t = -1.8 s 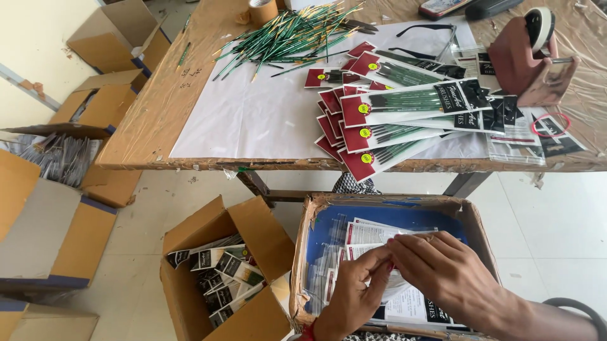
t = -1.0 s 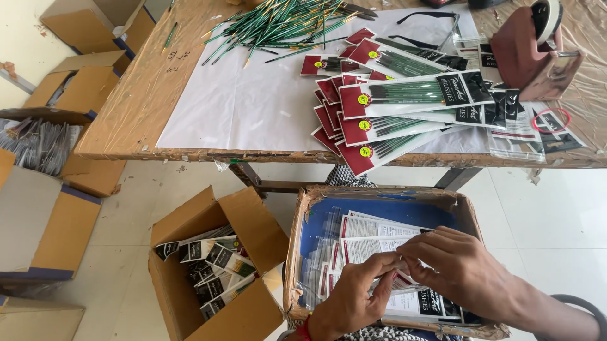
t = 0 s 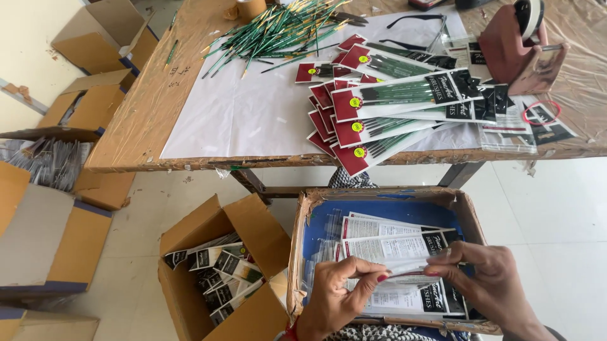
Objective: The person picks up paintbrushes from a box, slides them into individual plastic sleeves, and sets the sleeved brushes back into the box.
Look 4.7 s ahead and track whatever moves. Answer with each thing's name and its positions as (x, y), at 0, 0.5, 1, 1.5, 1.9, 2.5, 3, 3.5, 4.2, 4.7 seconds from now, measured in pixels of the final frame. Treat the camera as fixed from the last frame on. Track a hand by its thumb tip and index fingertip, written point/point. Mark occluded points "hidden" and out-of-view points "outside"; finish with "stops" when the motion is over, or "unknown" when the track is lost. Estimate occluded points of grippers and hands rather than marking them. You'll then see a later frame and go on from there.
packet of green paintbrushes: (406, 275) (395, 284) (380, 267) (404, 173) (422, 102) stops
packet of green paintbrushes: (398, 248) (398, 248) (398, 248) (398, 248) (398, 248) (396, 255) (422, 254) (393, 274) (409, 282) (400, 266)
left hand: (384, 276)/(382, 273) (362, 282)/(371, 280) (360, 270)/(358, 259) (316, 262)/(318, 249) (324, 258)/(328, 248) (323, 258)/(326, 253) (309, 263)/(317, 241) (384, 251)/(390, 246) (401, 279)/(408, 270) (380, 262)/(391, 246)
right hand: (434, 269)/(436, 270) (434, 278)/(421, 278) (417, 261)/(417, 246) unknown

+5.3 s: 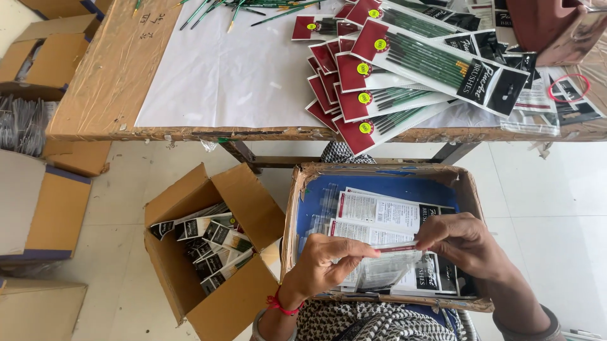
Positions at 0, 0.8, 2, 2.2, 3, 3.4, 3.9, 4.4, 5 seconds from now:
packet of green paintbrushes: (391, 265) (388, 268) hidden hidden (436, 19) stops
packet of green paintbrushes: hidden hidden (381, 274) (372, 266) (395, 277) (397, 239) (402, 244) (409, 231) (417, 236)
left hand: (362, 252)/(372, 246) (359, 252)/(363, 250) (333, 268)/(336, 258) (337, 264)/(341, 264) (394, 275)/(381, 242) (385, 224)/(391, 220) (394, 232)/(404, 218) (393, 231)/(402, 223) (396, 238)/(406, 223)
right hand: (426, 246)/(423, 249) (396, 270)/(385, 244) (389, 285)/(380, 248) (387, 276)/(380, 244) (390, 277)/(383, 258) (418, 231)/(433, 205) (404, 231)/(400, 209) (493, 215)/(492, 203) (453, 200)/(463, 198)

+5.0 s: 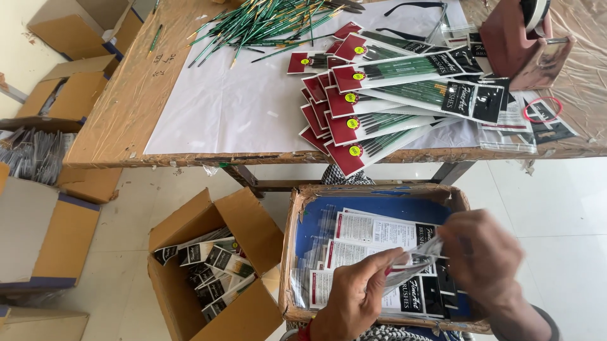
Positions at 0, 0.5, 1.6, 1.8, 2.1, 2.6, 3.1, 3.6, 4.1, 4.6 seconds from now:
packet of green paintbrushes: (410, 265) (398, 273) (388, 274) (407, 280) (455, 96) (404, 59) stops
packet of green paintbrushes: hidden hidden hidden hidden (390, 296) (375, 289) (403, 250) (384, 265) (394, 273) (406, 264)
left hand: (388, 267)/(399, 252) (378, 261)/(387, 252) (367, 266)/(365, 256) (358, 258)/(356, 253) (348, 302)/(349, 280) (348, 282)/(353, 282) (375, 270)/(364, 230) (375, 237)/(379, 235) (388, 255)/(393, 252) (378, 258)/(388, 245)
right hand: (443, 229)/(452, 227) (425, 268)/(426, 266) (421, 263)/(420, 244) (419, 290)/(410, 278) (446, 123)/(455, 92) (392, 300)/(377, 273) (386, 285)/(388, 254) (403, 256)/(411, 228) (394, 256)/(388, 236) (462, 234)/(449, 216)

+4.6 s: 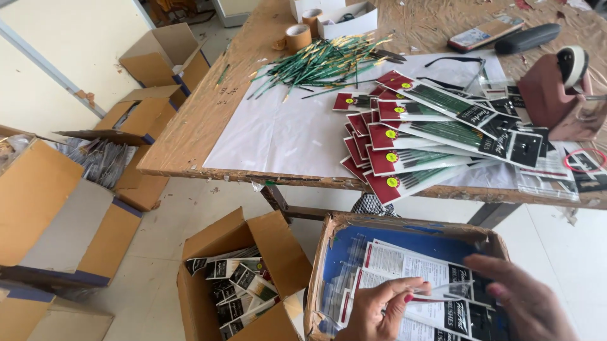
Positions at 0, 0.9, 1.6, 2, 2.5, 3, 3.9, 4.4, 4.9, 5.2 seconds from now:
packet of green paintbrushes: (436, 298) (426, 326) (565, 313) (505, 218) (441, 118) stops
packet of green paintbrushes: hidden hidden (419, 311) (419, 311) (418, 322) (377, 269) (419, 315) (442, 304) (426, 312) (439, 326)
left hand: (406, 293)/(417, 281) (385, 316)/(400, 313) (358, 284)/(361, 284) (355, 326)/(362, 311) (353, 305)/(361, 302) (395, 292)/(382, 273) (409, 308)/(418, 296) (416, 319)/(426, 300) (400, 302)/(412, 298) (400, 310)/(407, 304)
right hand: (494, 284)/(481, 263) (465, 322)/(455, 323) (494, 243)/(472, 223) (397, 324)/(396, 303) (412, 340)/(397, 300) (397, 313)/(406, 266) (421, 317)/(414, 285) (469, 295)/(466, 288) (442, 313)/(436, 303) (458, 315)/(454, 313)

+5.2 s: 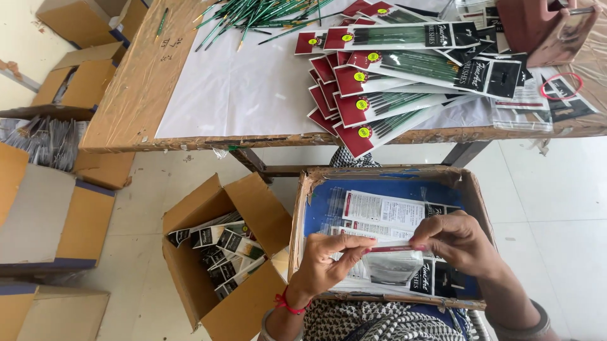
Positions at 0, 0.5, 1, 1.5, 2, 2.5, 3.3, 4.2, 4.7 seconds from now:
packet of green paintbrushes: (394, 263) (368, 265) (392, 152) (412, 55) stops
packet of green paintbrushes: hidden hidden (394, 269) (374, 260) (393, 240) (403, 260) (388, 264) (379, 258) (392, 176)
left hand: (364, 249)/(371, 243) (359, 253)/(356, 247) (348, 248)/(352, 236) (350, 254)/(353, 246) (378, 230)/(383, 225) (399, 242)/(408, 236) (369, 249)/(374, 245) (366, 250)/(366, 242) (353, 259)/(355, 243)
right hand: (420, 242)/(417, 241) (403, 250)/(399, 248) (500, 224)/(490, 202) (380, 264)/(372, 239) (394, 255)/(400, 222) (401, 243)/(397, 222) (420, 248)/(418, 246) (421, 252)/(419, 236) unknown

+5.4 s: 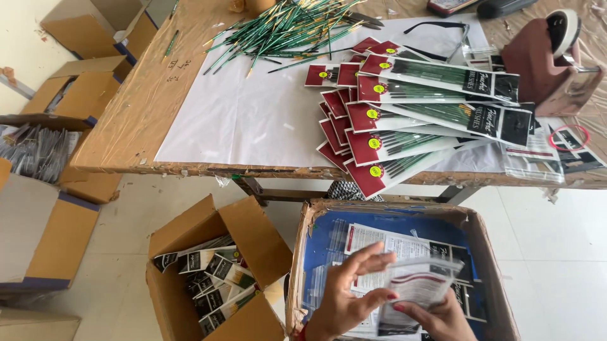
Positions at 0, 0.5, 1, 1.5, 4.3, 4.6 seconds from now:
packet of green paintbrushes: (413, 294) (411, 288) (430, 300) (405, 297) hidden (421, 296)
left hand: (392, 287)/(373, 244) (402, 281)/(413, 265) (408, 299)/(421, 282) (387, 283)/(389, 280) unknown
right hand: (402, 307)/(403, 286) (418, 283)/(405, 262) (542, 253)/(536, 247) (437, 283)/(438, 283) unknown

